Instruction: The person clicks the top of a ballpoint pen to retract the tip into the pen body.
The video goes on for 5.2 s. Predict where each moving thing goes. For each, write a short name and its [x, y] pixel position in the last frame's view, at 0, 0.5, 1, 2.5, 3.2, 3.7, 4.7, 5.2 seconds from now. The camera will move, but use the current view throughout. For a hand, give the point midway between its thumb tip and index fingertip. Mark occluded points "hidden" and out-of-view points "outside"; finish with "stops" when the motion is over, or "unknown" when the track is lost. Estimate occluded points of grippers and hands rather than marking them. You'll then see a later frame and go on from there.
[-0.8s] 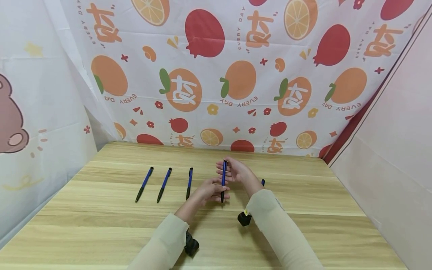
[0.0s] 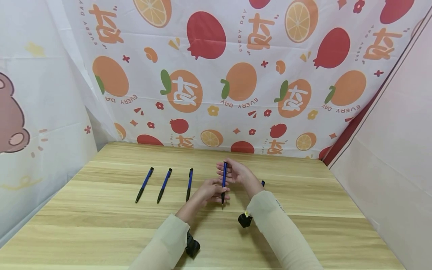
blue ballpoint pen with black grip: [224, 182] [225, 183] [224, 182] [222, 179] [218, 179] [218, 181] [217, 182] [215, 183]
left hand: [216, 186] [216, 187] [216, 186] [214, 185] [208, 184] [209, 187] [206, 186] [205, 187]
right hand: [209, 163] [209, 163] [208, 163] [208, 162] [205, 168] [205, 171] [206, 174] [205, 175]

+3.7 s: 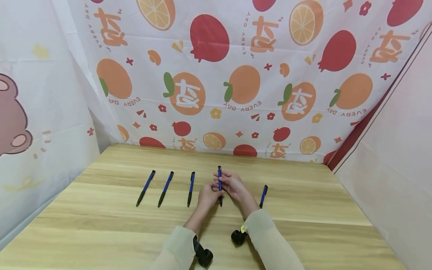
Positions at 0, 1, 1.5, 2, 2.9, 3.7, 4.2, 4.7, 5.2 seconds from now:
left hand: [211, 190] [208, 190] [207, 190] [206, 192] [209, 188] [227, 182] [246, 187] [253, 194] [255, 199]
right hand: [207, 174] [208, 177] [207, 179] [206, 181] [209, 178] [233, 171] [255, 177] [264, 179] [264, 181]

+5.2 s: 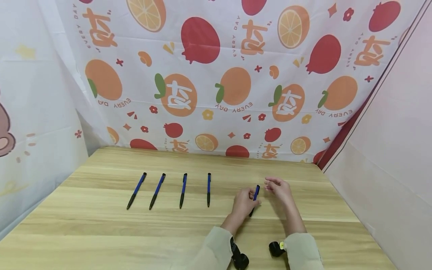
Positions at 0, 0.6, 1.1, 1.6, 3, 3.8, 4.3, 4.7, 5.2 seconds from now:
blue ballpoint pen with black grip: [254, 200] [254, 199] [253, 198] [255, 197] [255, 198] [245, 194] [239, 191] [237, 188] [233, 185]
left hand: [247, 199] [244, 202] [243, 202] [244, 199] [244, 203] [236, 200] [230, 196] [226, 193] [224, 193]
right hand: [256, 181] [256, 181] [257, 182] [254, 184] [248, 183] [237, 179] [230, 175] [226, 173] [223, 171]

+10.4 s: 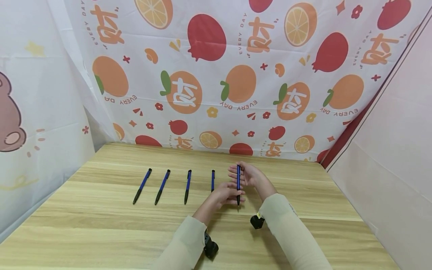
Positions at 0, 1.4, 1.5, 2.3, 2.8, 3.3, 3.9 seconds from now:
right hand: [222, 165] [224, 170] [225, 171] [227, 174] [228, 175] [227, 176] [227, 178]

